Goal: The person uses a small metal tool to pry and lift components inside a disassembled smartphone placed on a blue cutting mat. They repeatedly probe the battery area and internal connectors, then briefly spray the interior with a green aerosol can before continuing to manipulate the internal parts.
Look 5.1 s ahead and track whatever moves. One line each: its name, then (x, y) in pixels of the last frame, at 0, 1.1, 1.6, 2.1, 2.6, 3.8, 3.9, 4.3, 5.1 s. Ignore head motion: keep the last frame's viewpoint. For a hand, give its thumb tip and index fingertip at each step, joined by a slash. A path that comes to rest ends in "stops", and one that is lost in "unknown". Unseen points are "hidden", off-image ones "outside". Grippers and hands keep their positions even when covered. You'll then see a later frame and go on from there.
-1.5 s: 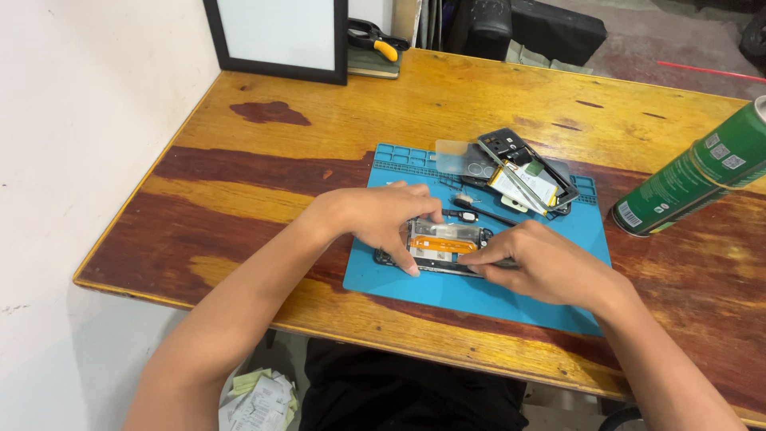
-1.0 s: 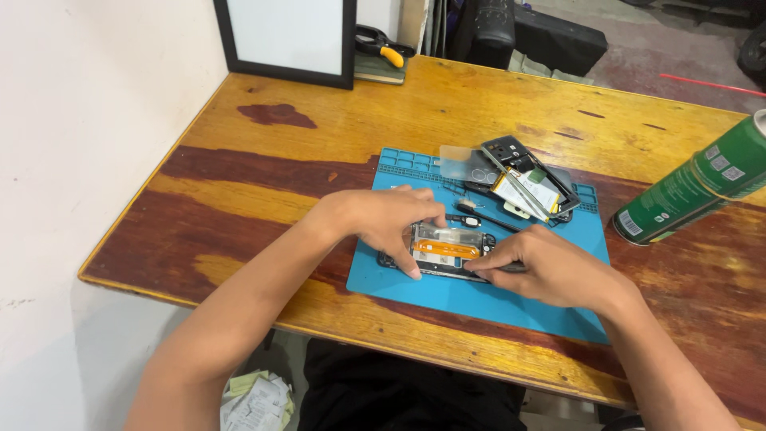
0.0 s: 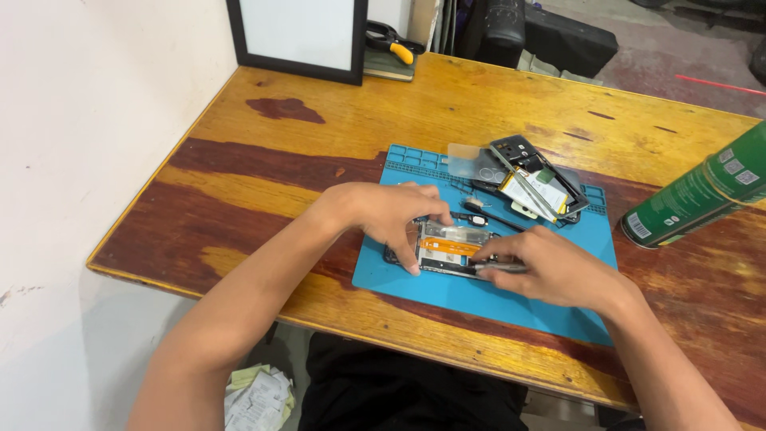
silver precision screwdriver: (503, 267) (532, 236) (535, 251) (556, 249) (572, 250) (607, 260) (612, 260) (597, 262) (573, 255)
black cleaning brush: (498, 218) (511, 247) (499, 265) (503, 265) (513, 268) (483, 265) (484, 267) (474, 266) (508, 267)
right hand: (483, 279)/(480, 262) (538, 246)/(529, 245) (517, 265)/(528, 276) (519, 265)/(540, 274) (522, 270)/(550, 274) (501, 271)/(533, 273) (500, 271)/(535, 271) (492, 271)/(519, 270) (519, 275)/(565, 276)

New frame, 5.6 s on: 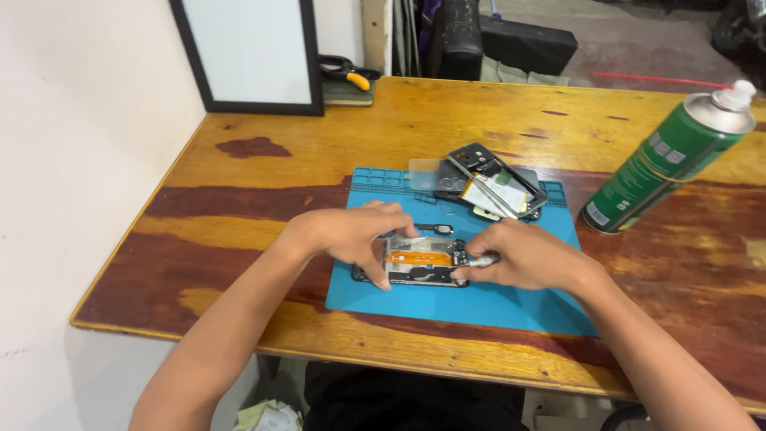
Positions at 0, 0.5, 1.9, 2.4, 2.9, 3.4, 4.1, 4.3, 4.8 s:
silver precision screwdriver: (481, 260) (553, 244) hidden (476, 233) stops
black cleaning brush: (443, 275) (503, 258) (485, 224) (472, 241) stops
left hand: (381, 290)/(410, 239) (391, 284)/(421, 234) (419, 301)/(416, 269) (415, 298)/(424, 237) (415, 299)/(426, 237) (421, 295)/(423, 236) (442, 256)/(436, 232) (453, 236)/(450, 218) (457, 243)/(459, 238)
right hand: (458, 280)/(490, 278) (461, 272)/(482, 271) (468, 238)/(472, 221) (440, 287)/(433, 279) (439, 279)/(440, 271) (452, 251)/(450, 247) (489, 206)/(492, 212) (471, 214)/(477, 221) (464, 235)/(475, 232)

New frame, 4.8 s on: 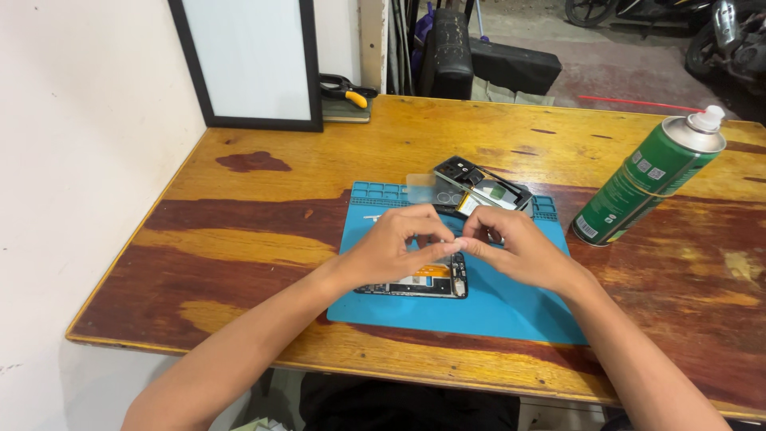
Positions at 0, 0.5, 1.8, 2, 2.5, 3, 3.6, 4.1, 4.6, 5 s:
black cleaning brush: (475, 250) (475, 250) (475, 250) (475, 250) (475, 250) (475, 250) (475, 250) (454, 250) (458, 242) (471, 279)
green aerosol can: (646, 182) (646, 182) (544, 222) (537, 225) (529, 226) (572, 204) (641, 186) stops
left hand: (453, 253)/(454, 248) (416, 231)/(413, 227) (423, 253)/(410, 251) (424, 253)/(411, 250) (423, 253)/(410, 250) (423, 254)/(410, 250) (424, 254)/(410, 249) (423, 276)/(406, 256) stops
right hand: (459, 245)/(469, 242) (740, 130)/(711, 131) (504, 226)/(505, 213) (502, 232)/(501, 216) (504, 229)/(503, 213) (559, 188)/(553, 183) (682, 126)/(712, 115) (479, 252)/(477, 241) (491, 241)/(489, 239) (490, 269)/(509, 281)

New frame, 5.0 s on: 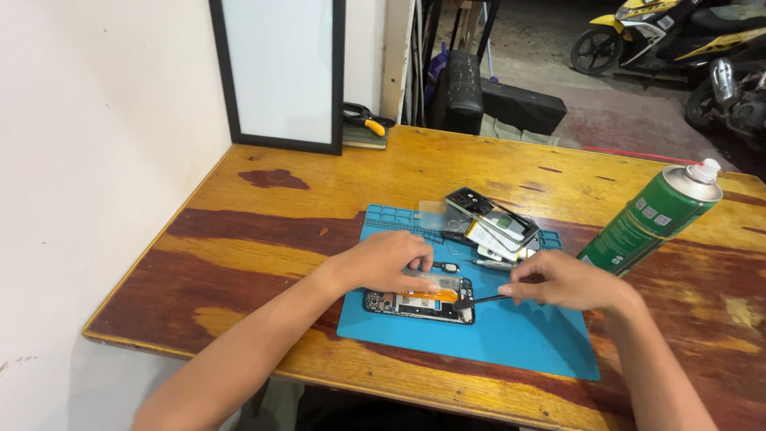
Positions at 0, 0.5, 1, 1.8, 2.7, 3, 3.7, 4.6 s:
black cleaning brush: (493, 298) (489, 298) (491, 298) (486, 297) (476, 300) (471, 299) (477, 302) (431, 303)
orange flex cable: (433, 295) (433, 295) (433, 295) (454, 293) (456, 293) (454, 291) (448, 293) hidden
left hand: (435, 292)/(419, 272) (435, 293)/(419, 272) (438, 294)/(421, 272) (450, 300)/(446, 295) (445, 302)/(454, 300) (446, 300)/(454, 298) (443, 311)/(455, 300) (446, 299)/(423, 305)
right hand: (500, 293)/(518, 307) (496, 293)/(519, 310) (499, 295)/(524, 307) (489, 294)/(513, 300) (478, 295)/(504, 309) (475, 292)/(500, 306) (485, 302)/(515, 311) (450, 302)/(475, 312)

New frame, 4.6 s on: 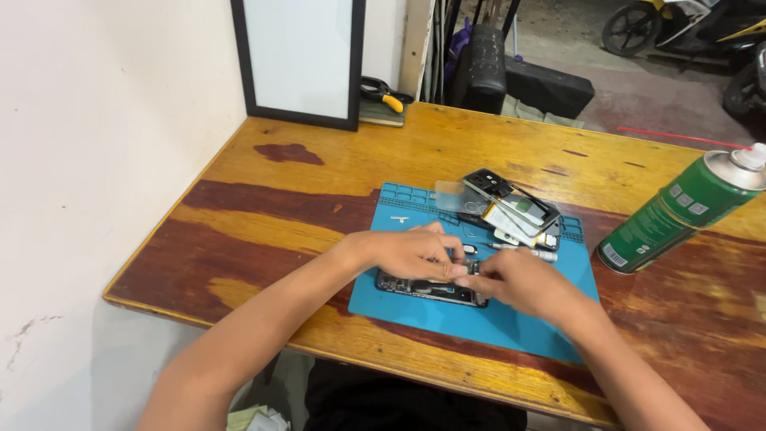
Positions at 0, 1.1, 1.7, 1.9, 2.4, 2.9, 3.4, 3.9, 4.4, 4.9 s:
black cleaning brush: (443, 285) (443, 284) (463, 285) (445, 286) (477, 284) (445, 284) (465, 283) (492, 286) (478, 284) (443, 284)
left hand: (458, 281)/(435, 287) (458, 280)/(439, 290) (436, 282)/(469, 286) (437, 280)/(458, 286) (436, 277)/(472, 282) (434, 279)/(465, 284) (441, 282)/(467, 282) (441, 282)/(467, 283) (442, 284)/(468, 282) (443, 280)/(466, 274)
right hand: (462, 284)/(488, 295) (461, 286)/(491, 299) (480, 286)/(504, 295) (454, 288)/(466, 290) (489, 284)/(521, 293) (459, 289)/(489, 302) (477, 282)/(505, 295) (503, 282)/(540, 295) (489, 284)/(522, 292) (457, 287)/(472, 293)

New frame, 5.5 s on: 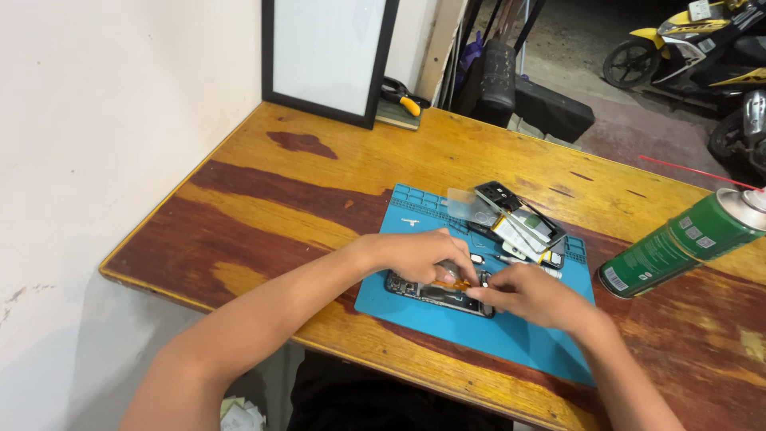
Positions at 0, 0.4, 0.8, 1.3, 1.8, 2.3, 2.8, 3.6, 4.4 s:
silver precision screwdriver: (529, 266) (529, 266) (529, 266) (529, 266) (529, 266) (529, 266) (523, 264) (512, 285) (511, 285)
black cleaning brush: (461, 293) (477, 295) (457, 290) (488, 294) (498, 294) (525, 306) stops
orange flex cable: (449, 284) (455, 285) (444, 282) (454, 285) (458, 281) (461, 286) (458, 284) (463, 282) (465, 282)
right hand: (476, 295)/(500, 310) (490, 293)/(517, 311) (463, 293)/(483, 306) (499, 294)/(526, 305) (500, 297)/(532, 311) (534, 277)/(546, 273) (528, 272)/(535, 265) (505, 291)/(493, 284) (499, 289)/(495, 289)

